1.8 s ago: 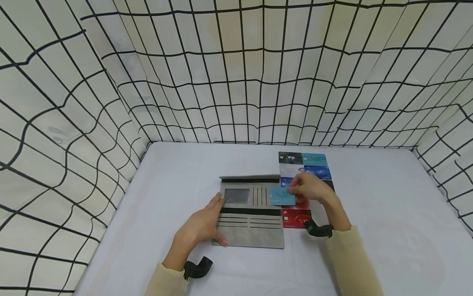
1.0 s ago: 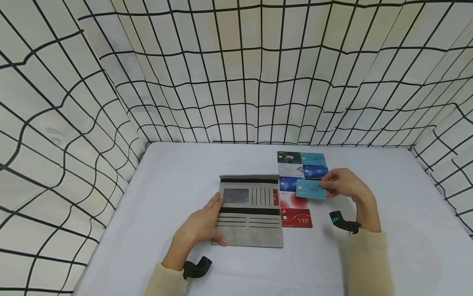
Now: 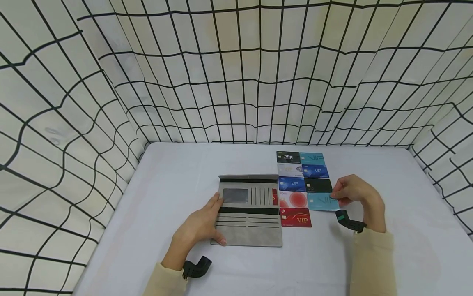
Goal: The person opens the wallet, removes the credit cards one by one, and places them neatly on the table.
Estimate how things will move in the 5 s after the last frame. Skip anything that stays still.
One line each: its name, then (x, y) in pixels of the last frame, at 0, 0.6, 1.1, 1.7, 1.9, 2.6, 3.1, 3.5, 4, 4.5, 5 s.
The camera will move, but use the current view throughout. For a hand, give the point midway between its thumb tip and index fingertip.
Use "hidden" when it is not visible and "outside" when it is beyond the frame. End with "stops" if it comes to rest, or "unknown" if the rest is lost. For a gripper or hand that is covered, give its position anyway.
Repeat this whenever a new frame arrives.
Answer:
right hand: (322, 196) (322, 197) (319, 191) (302, 181) (296, 180) (277, 184) (270, 189) (268, 190) stops

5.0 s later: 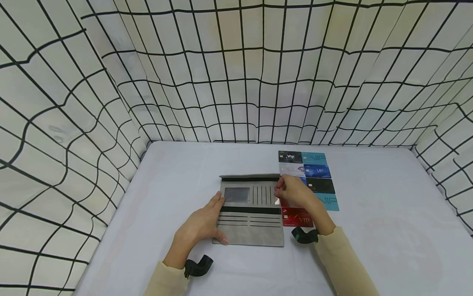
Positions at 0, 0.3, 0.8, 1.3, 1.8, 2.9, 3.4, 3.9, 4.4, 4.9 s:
red VIP card: (277, 196) (278, 196) (279, 195) (280, 195) (281, 195) (281, 196) (286, 195) (295, 194) (311, 194) (323, 208)
right hand: (267, 191) (267, 190) (272, 188) (274, 188) (275, 188) (276, 189) (283, 189) (295, 188) (311, 187) (321, 201)

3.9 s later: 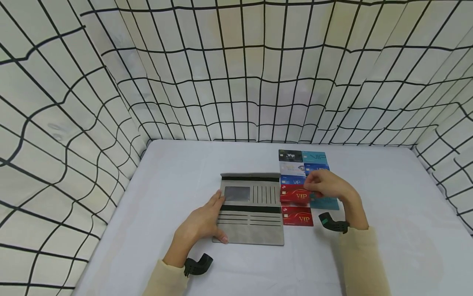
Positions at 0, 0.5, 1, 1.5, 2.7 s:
red VIP card: (295, 193) (311, 193) (323, 208) (329, 219) hidden
right hand: (295, 187) (312, 186) (322, 200) (325, 210) unknown

